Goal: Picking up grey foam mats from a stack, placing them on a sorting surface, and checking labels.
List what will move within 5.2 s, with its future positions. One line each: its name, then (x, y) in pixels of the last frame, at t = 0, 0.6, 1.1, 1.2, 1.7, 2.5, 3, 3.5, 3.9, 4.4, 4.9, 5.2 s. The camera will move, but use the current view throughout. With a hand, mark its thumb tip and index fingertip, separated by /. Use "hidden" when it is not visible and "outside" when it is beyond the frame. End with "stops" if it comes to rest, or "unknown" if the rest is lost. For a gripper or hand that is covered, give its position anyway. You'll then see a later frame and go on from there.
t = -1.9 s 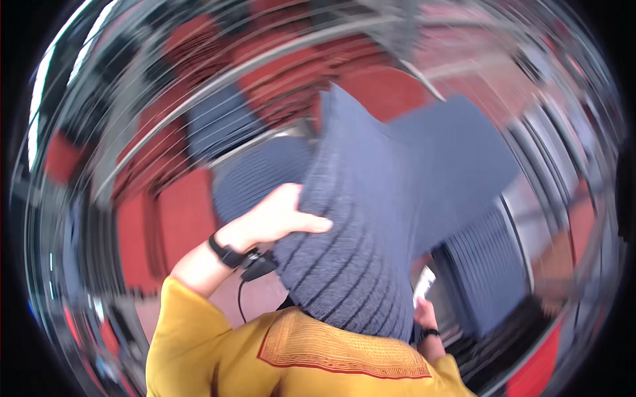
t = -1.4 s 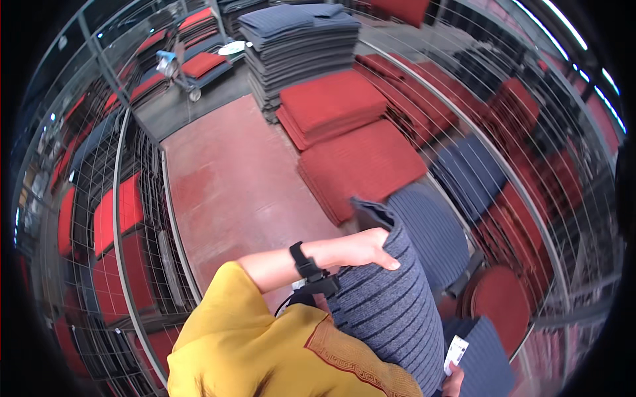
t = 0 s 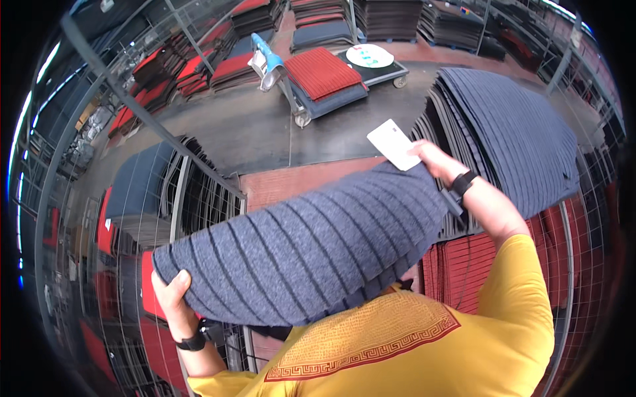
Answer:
grey ribbed mats: (303, 253) (335, 170) (336, 125) (320, 91) (312, 127) (316, 154) (315, 150) (318, 149) (316, 150) (315, 143) stops
single white shipping label: (395, 145) (415, 65) (412, 62) (393, 26) (363, 76) (335, 114) (348, 114) (355, 112) (355, 115) (353, 111) (357, 110) (359, 109)
left hand: (184, 275)/(180, 249) (238, 99)/(236, 98) (242, 75)/(248, 75) (228, 47)/(234, 48) (294, 98)/(292, 103) (305, 143)/(298, 144) (312, 141)/(306, 142) (316, 142)/(310, 144) (313, 138)/(309, 145) (311, 141)/(305, 140) (355, 105)/(354, 105) (358, 104)/(356, 104)
right hand: (406, 154)/(399, 154) (425, 71)/(421, 72) (421, 60)/(420, 63) (402, 31)/(399, 36) (366, 77)/(364, 79) (340, 113)/(342, 115) (353, 114)/(353, 114) (359, 113)/(360, 113) stops

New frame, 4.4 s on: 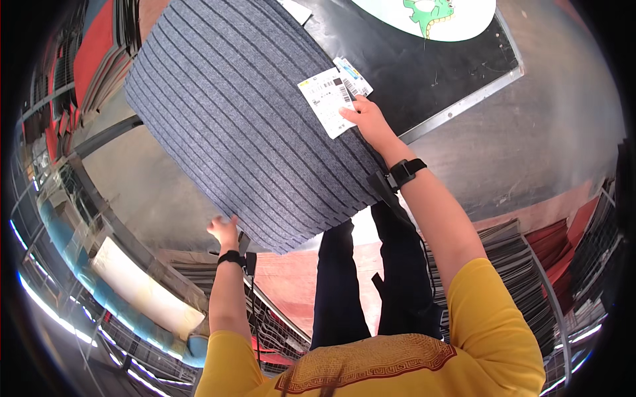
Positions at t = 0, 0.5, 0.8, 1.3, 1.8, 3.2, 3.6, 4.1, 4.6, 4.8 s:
single white shipping label: (328, 101) (344, 101) (352, 96) (358, 96) (363, 76) hidden hidden hidden hidden hidden
left hand: (233, 217)/(220, 214) (335, 80)/(329, 75) (345, 75)/(340, 72) (353, 72)/(348, 69) (348, 53)/(346, 46) outside outside outside (195, 393)/(193, 391) (162, 377)/(161, 376)
right hand: (341, 110)/(339, 112) (352, 110)/(351, 111) (361, 107)/(358, 109) (363, 109)/(364, 106) (371, 118)/(370, 110) (478, 392)/(479, 388) outside outside outside (173, 395)/outside

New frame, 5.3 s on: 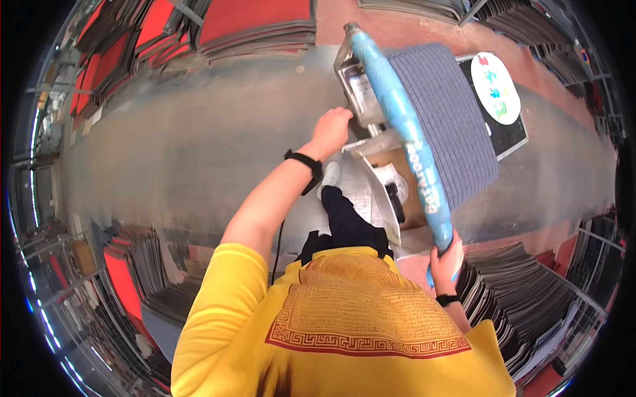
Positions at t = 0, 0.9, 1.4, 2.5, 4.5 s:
stack of shipping labels: (360, 94) (349, 75) (374, 75) (402, 65) (407, 69)
left hand: (345, 123)/(350, 118) (379, 69)/(379, 63) (380, 31)/(378, 24) (406, 26)/(398, 26) (380, 4)/outside
right hand: (437, 248)/(456, 229) (450, 203)/(466, 187) (392, 35)/(391, 32) (422, 39)/(423, 30) (428, 45)/(428, 36)

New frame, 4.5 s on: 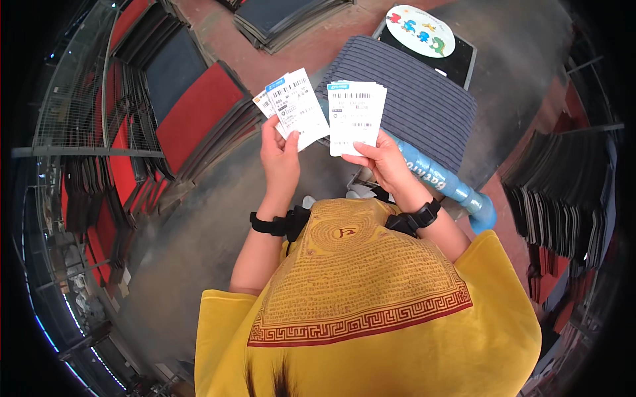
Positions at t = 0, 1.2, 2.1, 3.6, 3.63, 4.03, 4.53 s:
left hand: (299, 133)/(288, 116) (302, 145)/(268, 115) (321, 143)/(304, 116) (329, 141)/(327, 139) (328, 140)/(325, 138) (294, 128)/(292, 127) (320, 137)/(319, 134)

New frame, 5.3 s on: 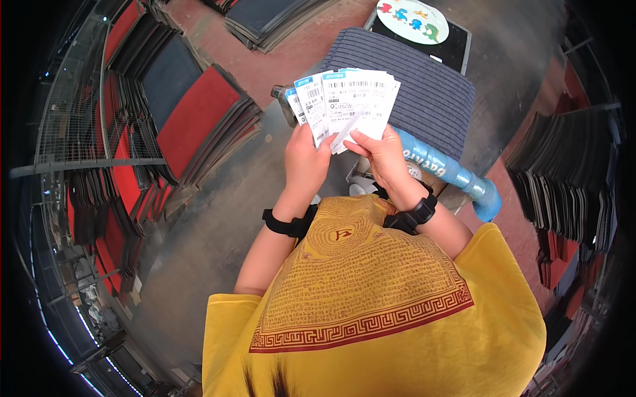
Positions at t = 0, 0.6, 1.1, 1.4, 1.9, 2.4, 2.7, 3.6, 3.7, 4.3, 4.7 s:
platform cart with blue handle: (407, 124) (407, 124) (407, 124) (407, 124) (407, 124) (478, 106) (478, 112) (326, 217) (318, 227) (277, 252) (279, 264)
stack of shipping labels: (358, 107) (369, 109) (355, 113) (397, 105) (470, 157) (426, 264) (390, 299) (237, 375) (235, 374) (243, 367) (253, 366)
left hand: (327, 133)/(323, 128) (293, 127)/(290, 120) (330, 139)/(334, 129) (374, 132)/(377, 122) (436, 152)/(451, 150) (428, 71)/(434, 60) (473, 94)/(476, 87) (265, 217)/(280, 209) (260, 227)/(274, 219) (234, 234)/(244, 228) (229, 225)/(241, 218)
right hand: (356, 130)/(357, 117) (371, 129)/(366, 117) (367, 131)/(360, 121) (402, 128)/(404, 115) (461, 170)/(460, 160) (417, 264)/(427, 257) (381, 301)/(393, 293) (228, 370)/(227, 364) (226, 368)/(226, 361) (233, 369)/(234, 360) (245, 368)/(247, 359)

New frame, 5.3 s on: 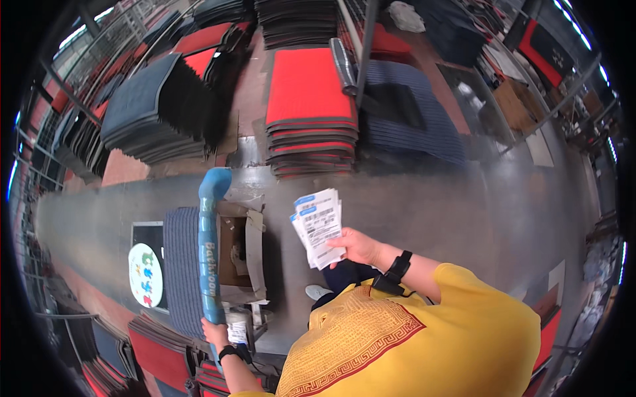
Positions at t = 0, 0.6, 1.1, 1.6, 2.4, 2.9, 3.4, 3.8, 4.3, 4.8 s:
platform cart with blue handle: (204, 268) (270, 264) (345, 266) (440, 262) (413, 57) (413, 57) (413, 57) hidden hidden hidden
stack of shipping labels: (319, 228) (405, 202) (472, 195) (502, 170) (499, 108) (481, 56) (472, 49) (451, 41) (495, 59) (463, 34)
left hand: (220, 326)/(204, 319) (260, 315)/(236, 299) (318, 262)/(307, 239) (372, 296)/(360, 282) (364, 268)/(358, 273) (474, 64)/(471, 62) (445, 43)/(445, 42) (442, 47)/(437, 47) (470, 49)/(466, 29) (458, 36)/(455, 36)
right hand: (326, 242)/(313, 240) (410, 217)/(399, 209) (472, 209)/(464, 199) (501, 182)/(496, 170) (499, 117)/(494, 110) (484, 65)/(479, 62) (473, 58)/(468, 53) (455, 51)/(449, 48) (497, 68)/(490, 62) (467, 39)/(463, 37)

